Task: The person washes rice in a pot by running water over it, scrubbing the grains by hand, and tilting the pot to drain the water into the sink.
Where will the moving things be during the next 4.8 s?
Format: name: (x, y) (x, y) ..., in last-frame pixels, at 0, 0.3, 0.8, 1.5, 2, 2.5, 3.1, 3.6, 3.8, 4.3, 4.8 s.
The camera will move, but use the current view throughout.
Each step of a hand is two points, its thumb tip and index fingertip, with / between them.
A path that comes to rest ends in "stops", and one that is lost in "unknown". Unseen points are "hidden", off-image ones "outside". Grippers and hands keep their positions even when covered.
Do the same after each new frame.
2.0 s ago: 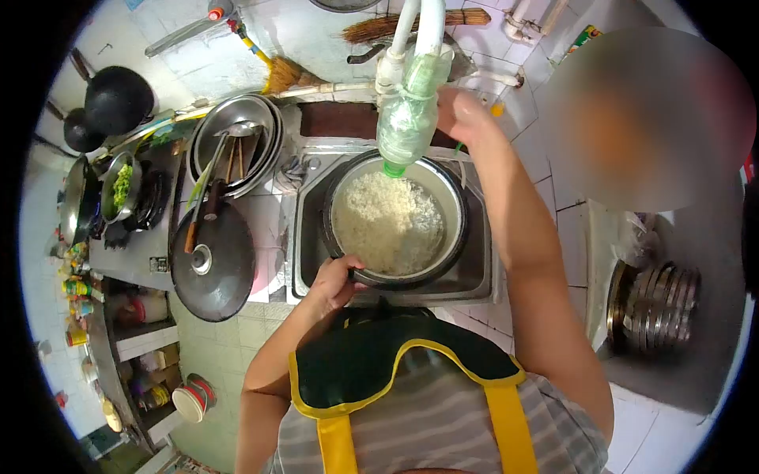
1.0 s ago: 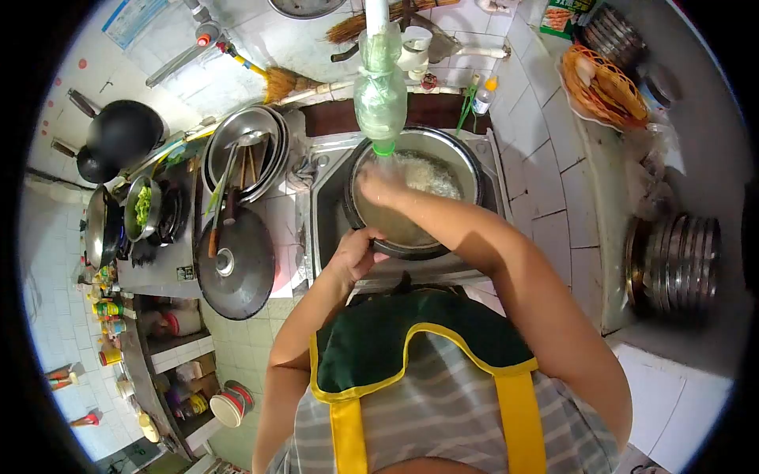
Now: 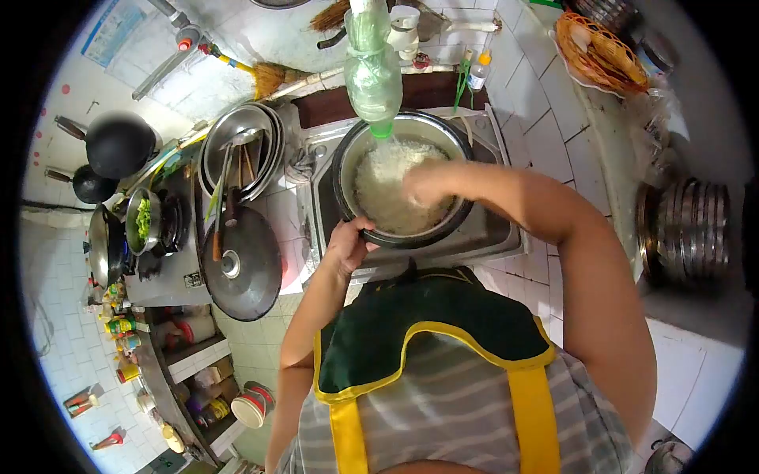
black-rimmed metal rice pot: (403, 179) (418, 179) (408, 178) (406, 183) (395, 183) (395, 178) (383, 158) (387, 158) (389, 158) (394, 158) (397, 164)
left hand: (370, 223)/(375, 217) (378, 220)/(384, 216) (374, 224)/(376, 221) (371, 230)/(371, 218) (365, 229)/(364, 224) (368, 226)/(368, 219) (363, 205)/(360, 202) (363, 207)/(361, 199) (366, 205)/(364, 199) (367, 204)/(367, 194) (370, 210)/(371, 203)
right hand: (422, 200)/(417, 200) (377, 184)/(379, 183) (377, 153)/(379, 148) (374, 210)/(374, 211) (400, 200)/(387, 198) (374, 143)/(371, 143) (377, 134)/(375, 128) (385, 158)/(372, 159) (377, 144)/(370, 138) (390, 180)/(375, 179) (404, 140)/(398, 135)

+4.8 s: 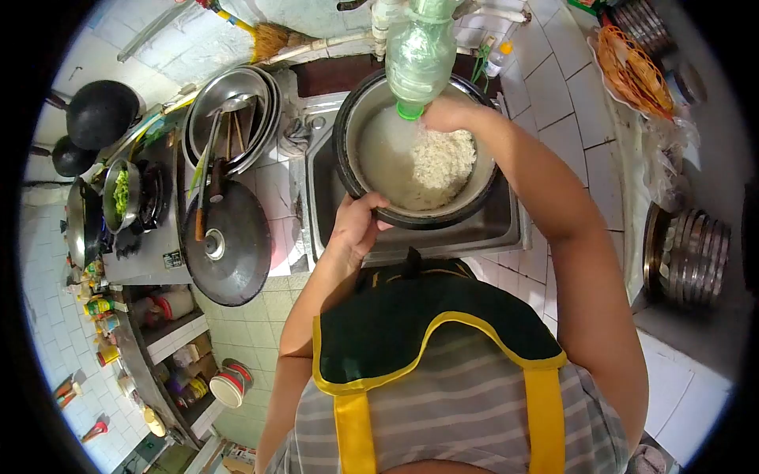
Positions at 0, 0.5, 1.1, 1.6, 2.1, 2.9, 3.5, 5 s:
black-rimmed metal rice pot: (419, 149) (418, 155) (418, 160) (413, 163) (414, 167) (415, 174) (401, 164) (404, 162)
left hand: (384, 198)/(384, 190) (384, 204)/(383, 191) (383, 212)/(382, 203) (382, 212)/(381, 207) (380, 217)/(381, 202) (382, 224)/(384, 211) (371, 215)/(370, 201) (371, 214)/(371, 202)
right hand: (423, 123)/(415, 116) (421, 116)/(411, 116) (390, 208)/(378, 202) (418, 145)/(419, 130) (403, 181)/(389, 177) (415, 173)/(416, 170) (408, 134)/(399, 130) (379, 208)/(367, 198)

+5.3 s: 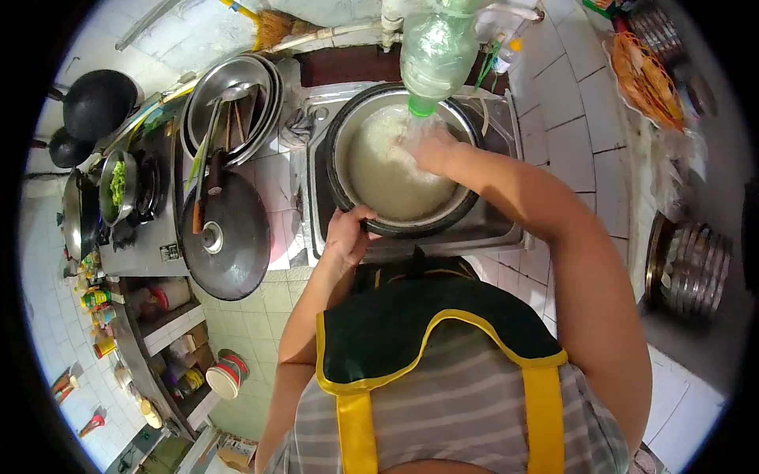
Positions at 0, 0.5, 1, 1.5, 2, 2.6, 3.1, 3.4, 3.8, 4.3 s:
right hand: (416, 161)/(404, 146) (402, 197)/(389, 194) (413, 176)/(399, 170) (397, 181)/(390, 170) (389, 187)/(384, 178) (395, 135)/(399, 129) (392, 173)/(378, 168) (409, 162)/(405, 146) (404, 187)/(388, 178) (400, 182)/(397, 175)

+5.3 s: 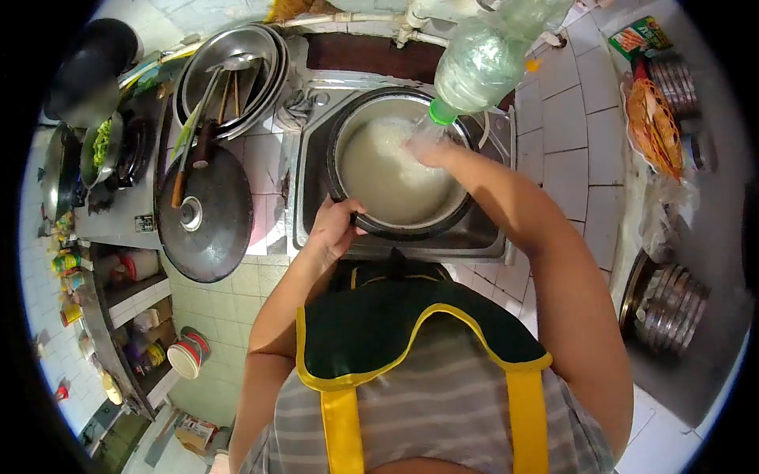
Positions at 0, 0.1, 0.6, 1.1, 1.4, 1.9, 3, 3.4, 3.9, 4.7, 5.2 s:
black-rimmed metal rice pot: (401, 162) (400, 164) (409, 163) (411, 164) (407, 159) (406, 160) (412, 168) (409, 168) (414, 168) (389, 157) (419, 152)
right hand: (402, 150)/(407, 147) (404, 162)/(411, 160) (373, 160)/(371, 148) (400, 184)/(391, 177) (407, 190)/(399, 183) (386, 170)/(384, 166) (400, 136)/(411, 125) (409, 157)/(411, 150) (471, 155)/(454, 144) (456, 132)/(466, 116) (491, 126)/(502, 112)

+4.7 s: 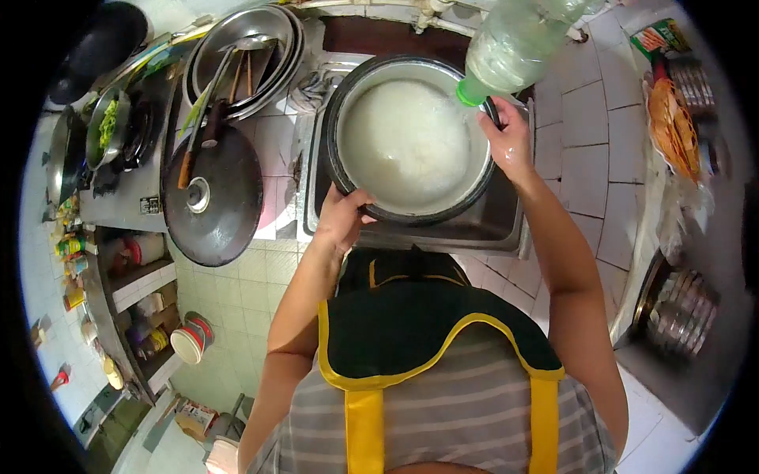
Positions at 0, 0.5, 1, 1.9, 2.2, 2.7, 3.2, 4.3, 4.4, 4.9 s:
black-rimmed metal rice pot: (410, 140) (442, 135) (460, 170) (418, 183) (427, 191) (390, 203) (397, 206) (413, 201) (413, 198) (421, 192)
left hand: (371, 193)/(367, 173) (392, 182)/(389, 163) (402, 212)/(400, 192) (373, 231)/(367, 208) (377, 237)/(375, 215) (349, 249)/(348, 230) (351, 246)/(355, 229) (364, 237)/(370, 222) (364, 236)/(371, 221) (371, 231)/(376, 217)
right hand: (479, 117)/(489, 102) (517, 113)/(527, 100) (533, 157)/(539, 140) (491, 154)/(497, 134) (499, 162)/(502, 149) (458, 161)/(463, 151) (459, 161)/(465, 151) (479, 153)/(480, 145) (474, 151)/(475, 145) (485, 142)/(484, 135)

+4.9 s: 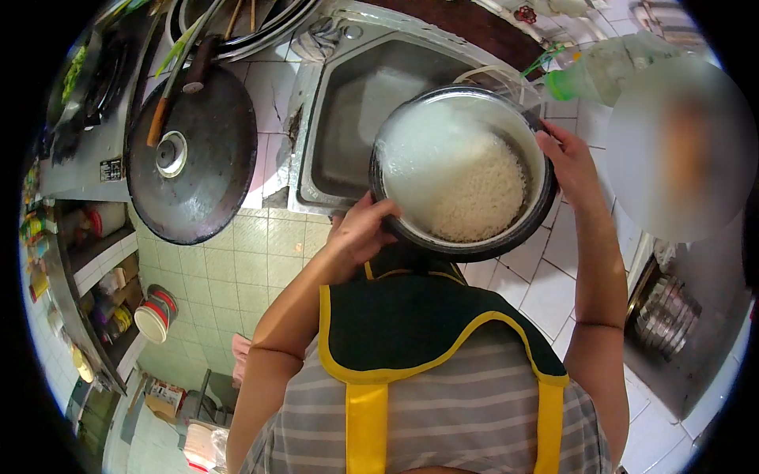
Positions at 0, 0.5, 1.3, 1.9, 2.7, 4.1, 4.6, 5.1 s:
black-rimmed metal rice pot: (463, 172) (475, 154) (466, 120) (473, 133) (476, 131) (469, 126) (455, 131) (470, 131)
left hand: (398, 210)/(399, 192) (413, 192)/(411, 179) (417, 180)/(420, 168) (426, 188)/(430, 177) (427, 186)/(428, 180) (423, 179)/(428, 170) (414, 184)/(412, 170) (426, 180)/(428, 169)
right hand: (541, 133)/(534, 124) (552, 124)/(550, 109) (494, 132)/(490, 110) (423, 157)/(411, 149) (434, 163)/(427, 158) (443, 108)/(437, 99) (468, 99)/(449, 108) (447, 160)/(438, 144)

